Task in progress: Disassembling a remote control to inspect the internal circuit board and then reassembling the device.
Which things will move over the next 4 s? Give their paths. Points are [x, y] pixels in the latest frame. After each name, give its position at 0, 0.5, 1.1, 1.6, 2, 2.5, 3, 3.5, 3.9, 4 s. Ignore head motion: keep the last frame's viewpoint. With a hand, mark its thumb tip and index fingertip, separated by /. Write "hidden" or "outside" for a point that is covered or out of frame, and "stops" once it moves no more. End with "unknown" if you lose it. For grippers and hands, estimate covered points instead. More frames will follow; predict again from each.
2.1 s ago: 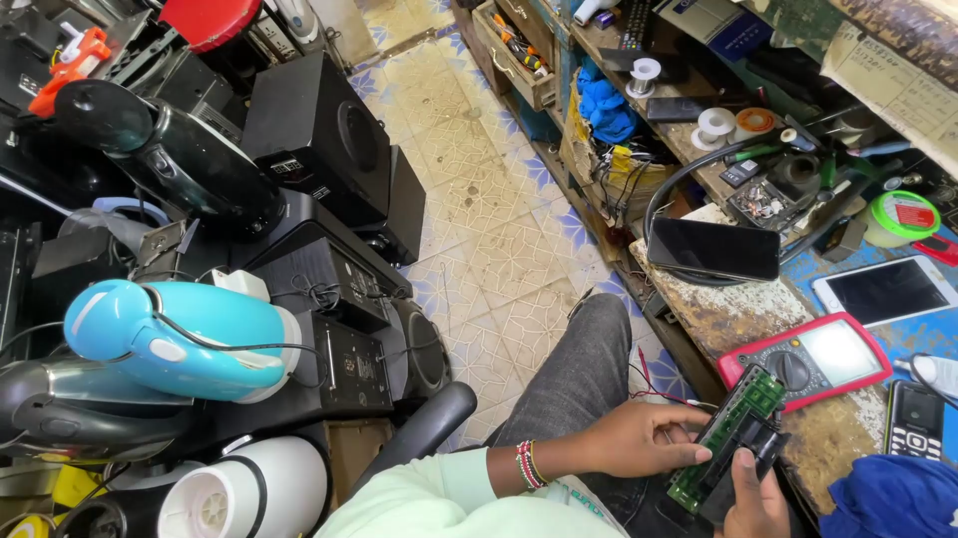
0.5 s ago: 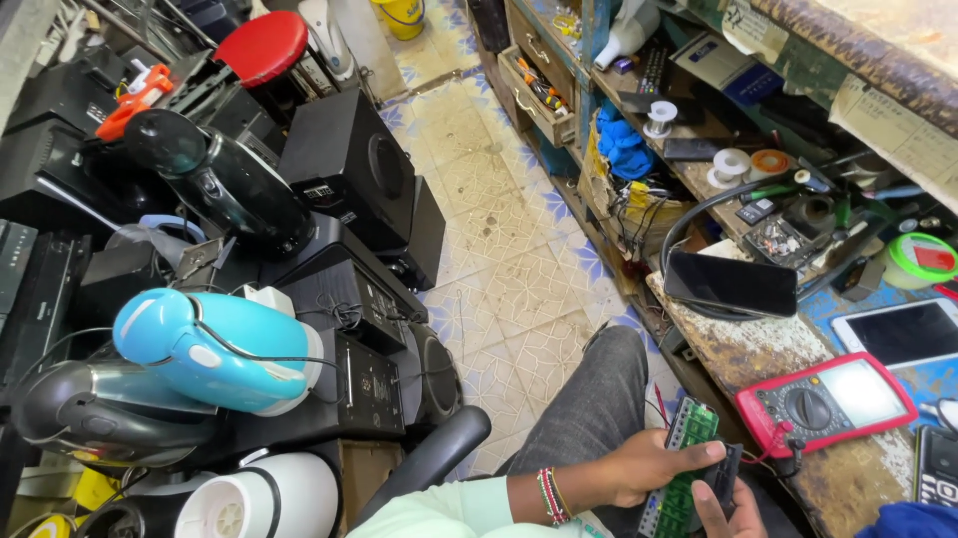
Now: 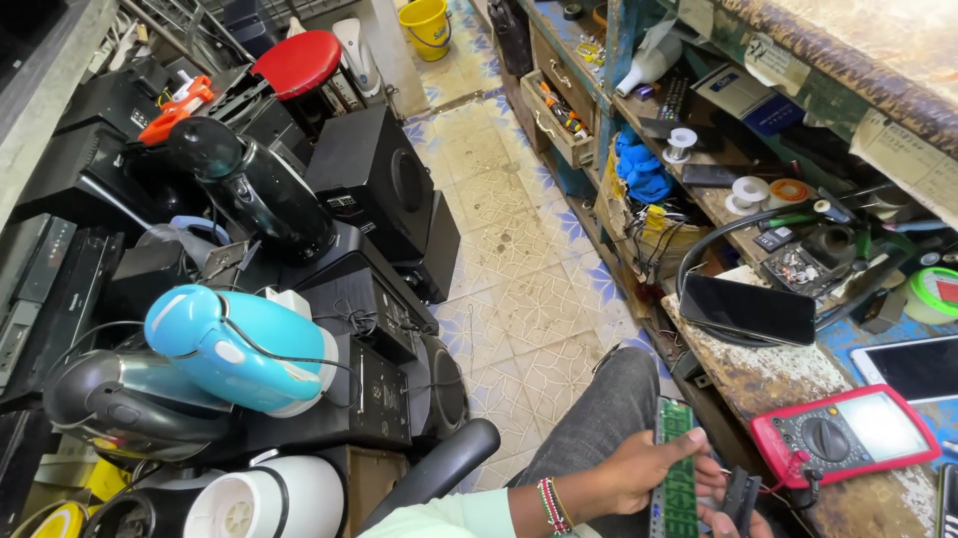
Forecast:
green and brown circuit board: [680, 475] [676, 468] [669, 472] [664, 469] [652, 454] [653, 458] [650, 455] [650, 438] [663, 428] [663, 427]
black remote front shell with keypad: [659, 486] [654, 479] [649, 490] [644, 489] [644, 492] [646, 475] [634, 461] [633, 444] [647, 434] [646, 433]
black battery compartment housing: [739, 502] [728, 506] [724, 519] [722, 519] [723, 528] [871, 469] [859, 420] stops
left hand: [704, 435]/[710, 459] [704, 429]/[707, 447] [700, 435]/[702, 455] [697, 433]/[693, 453] [682, 422]/[675, 432] [676, 424]/[682, 429] [648, 395]/[688, 427] [628, 370]/[684, 411] [636, 364]/[692, 396] [631, 362]/[689, 392]
right hand: [717, 514]/[708, 487] [712, 516]/[708, 501] [711, 517]/[717, 507] [710, 517]/[717, 503] [700, 532]/[741, 519] [835, 468]/[893, 449] [824, 419]/[889, 409] [705, 500]/[714, 473] [652, 505]/[689, 476] [654, 506]/[690, 483]

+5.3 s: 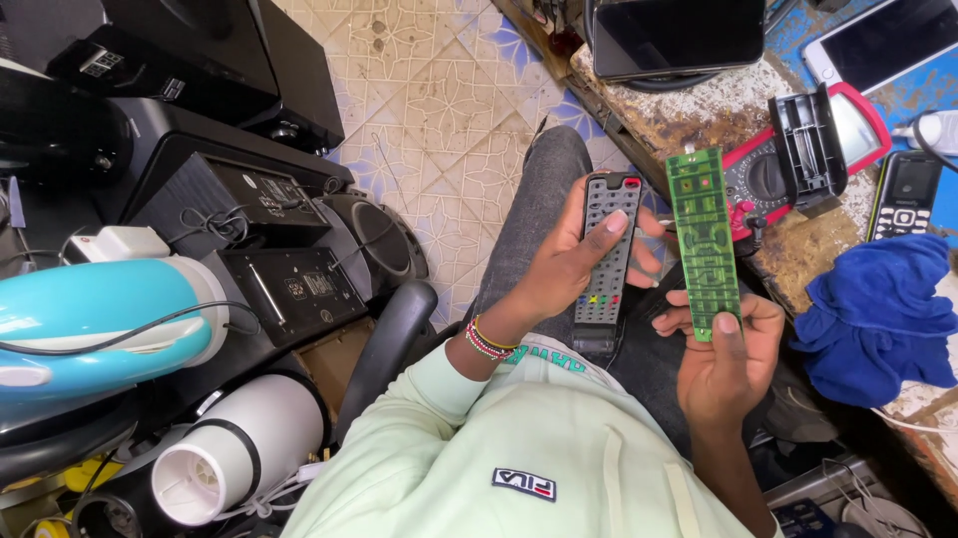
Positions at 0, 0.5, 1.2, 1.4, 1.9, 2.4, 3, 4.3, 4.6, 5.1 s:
green and brown circuit board: [704, 244] [704, 248] [766, 220] [700, 240] [665, 241] [611, 243] [609, 252] [635, 247] [632, 254] [647, 266]
black remote front shell with keypad: [605, 262] [604, 268] [594, 281] [593, 282] [595, 263] [593, 264] [589, 268] [633, 262] [629, 268] [646, 276]
left hand: [618, 217]/[630, 178] [623, 228]/[629, 196] [623, 217]/[617, 208] [624, 210]/[615, 207] [546, 173]/[621, 177] [542, 165]/[626, 154] [568, 170]/[633, 164] [659, 246]/[692, 226] [655, 246]/[692, 231] [670, 254]/[690, 251]
right hand: [730, 318]/[733, 310] [731, 319]/[735, 312] [786, 295]/[792, 288] [733, 303]/[740, 292] [689, 314]/[692, 273] [627, 315]/[632, 277] [603, 313]/[619, 286] [647, 308]/[619, 314] [649, 315]/[618, 311] [669, 313]/[643, 318]

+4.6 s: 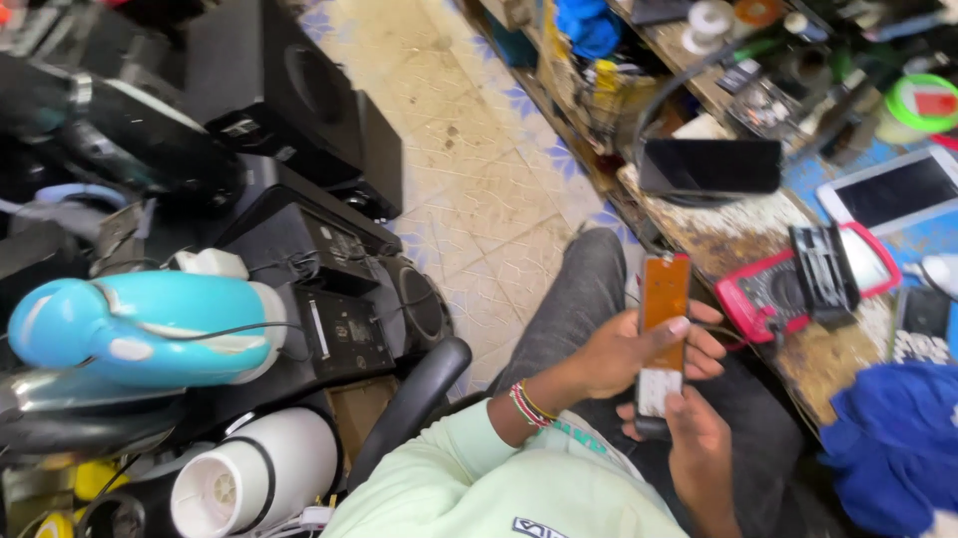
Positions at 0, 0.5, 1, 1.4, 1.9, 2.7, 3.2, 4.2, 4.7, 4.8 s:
green and brown circuit board: [662, 335] [675, 346] [789, 384] [830, 421] [843, 410] [863, 380] [808, 356] stops
black remote front shell with keypad: [659, 347] [674, 355] [782, 393] [823, 429] [836, 415] [863, 397] [806, 367] [812, 368] stops
black battery compartment housing: [822, 269] [822, 269] [822, 269] [833, 266] [771, 254] [701, 328] [715, 350] [711, 344] [720, 358] [719, 357]
left hand: [684, 325]/[717, 319] [696, 338]/[715, 340] [792, 284]/[767, 246] [848, 238]/[820, 199] [775, 205]/[793, 212] [717, 304]/[751, 286] [743, 329]/[779, 320] [727, 302]/[785, 326] [754, 335]/[791, 328] [751, 333]/[791, 329]
right hand: [675, 394]/[645, 390] [694, 390]/[669, 394] [780, 412]/[732, 382] [860, 463]/[769, 404] [858, 446]/[790, 385] [813, 409]/[810, 366] [763, 385]/[768, 368] [769, 388]/[773, 370] [765, 385]/[778, 363] [768, 384]/[779, 360]

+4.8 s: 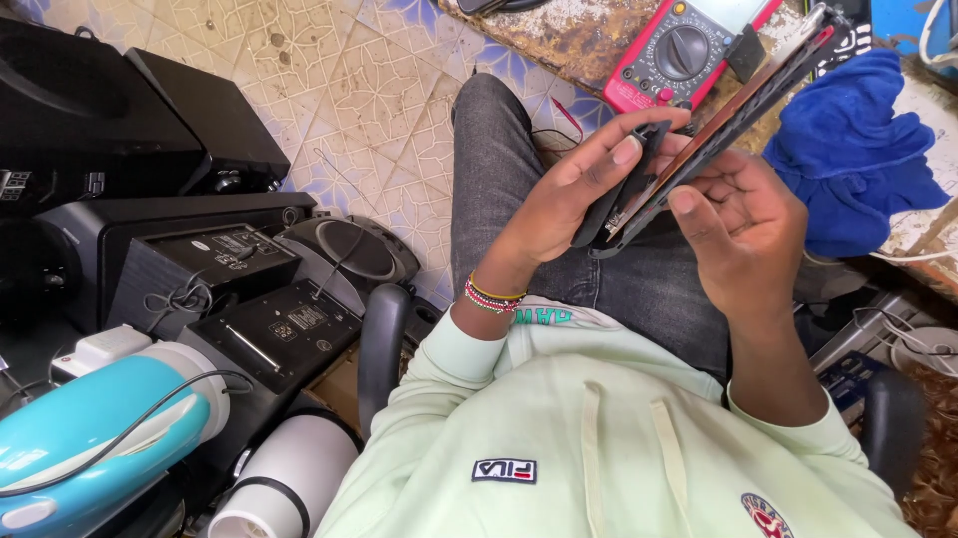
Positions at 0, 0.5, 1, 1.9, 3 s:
black remote front shell with keypad: [720, 140] [737, 155] [728, 150] [708, 139] [633, 102]
black battery compartment housing: [621, 184] [613, 185] [614, 183] [624, 205] [592, 160]
left hand: [632, 150]/[682, 115] [627, 153]/[675, 116] [632, 155]/[674, 117] [650, 161]/[687, 119] [627, 180]/[651, 131]
right hand: [677, 195]/[685, 154] [689, 202]/[682, 158] [684, 198]/[680, 162] [667, 188]/[673, 154] [657, 185]/[651, 154]

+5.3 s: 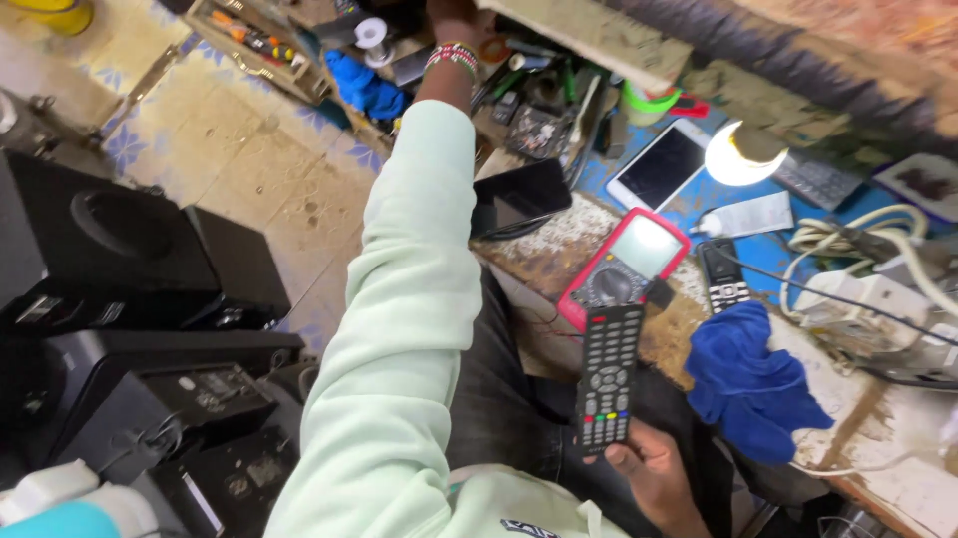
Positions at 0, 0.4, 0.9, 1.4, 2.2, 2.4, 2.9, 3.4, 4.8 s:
black remote front shell with keypad: [608, 383] [607, 375] [604, 388] [577, 406] [582, 423] [581, 421] [573, 421] [584, 421] [541, 407]
black remote upper back cover: hidden hidden [434, 245] [505, 375] [477, 371] [471, 369] [470, 359] [486, 353] [498, 379]
left hand: [512, 14]/outside [490, 5]/outside [429, 243]/[431, 227] [509, 392]/[515, 341] [507, 390]/[512, 338] [494, 384]/[506, 337] [497, 369]/[504, 332] [461, 346]/[510, 316] [504, 400]/[547, 354]
right hand: [612, 450]/[589, 438] [617, 446]/[594, 438] [604, 462]/[585, 450] [585, 463]/[573, 443] [603, 484]/[553, 500] [602, 487]/[560, 505] [611, 467]/[549, 503] [621, 482]/[554, 494] [546, 471]/[570, 426]

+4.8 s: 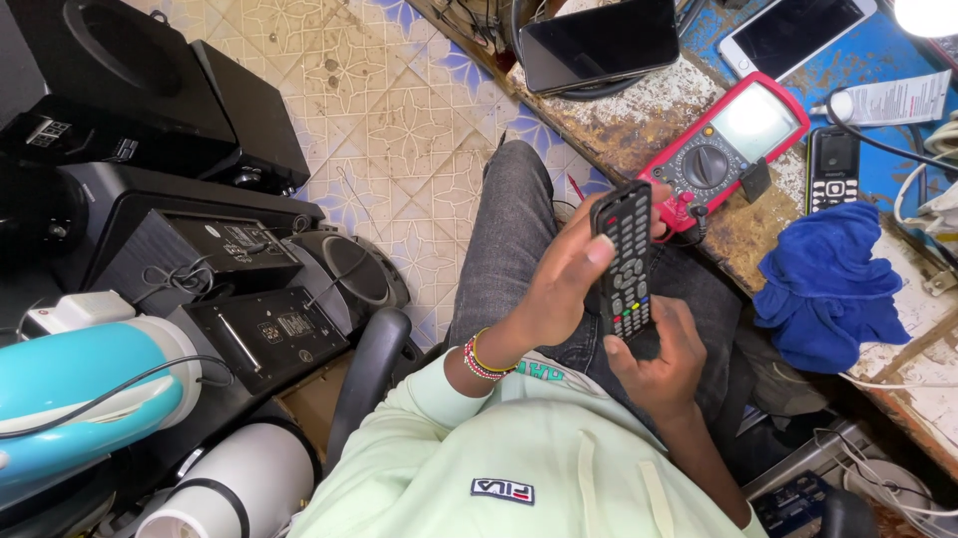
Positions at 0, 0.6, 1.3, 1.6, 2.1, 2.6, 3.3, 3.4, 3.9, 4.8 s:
black remote front shell with keypad: [626, 269] [639, 285] [623, 284] [611, 281] [609, 281] [612, 281] [638, 298] [638, 297] [629, 281] [658, 256]
black remote upper back cover: [599, 224] [624, 236] hidden hidden hidden hidden [637, 256] [637, 255] hidden hidden
left hand: [609, 245]/[660, 203] [632, 274]/[664, 206] [651, 251]/[660, 216] [626, 235]/[646, 206] [629, 238]/[640, 214] [627, 237]/[656, 230] [630, 272]/[669, 221] [620, 266]/[662, 216] [593, 219]/[643, 179] [624, 267]/[658, 247]
right hand: [609, 337]/[638, 298] [606, 342]/[656, 302] [603, 336]/[655, 310] [607, 339]/[639, 317] [610, 339]/[630, 316] [613, 336]/[608, 316] [629, 336]/[614, 305] [625, 334]/[608, 306] [637, 332]/[609, 321] [684, 319]/[637, 314]

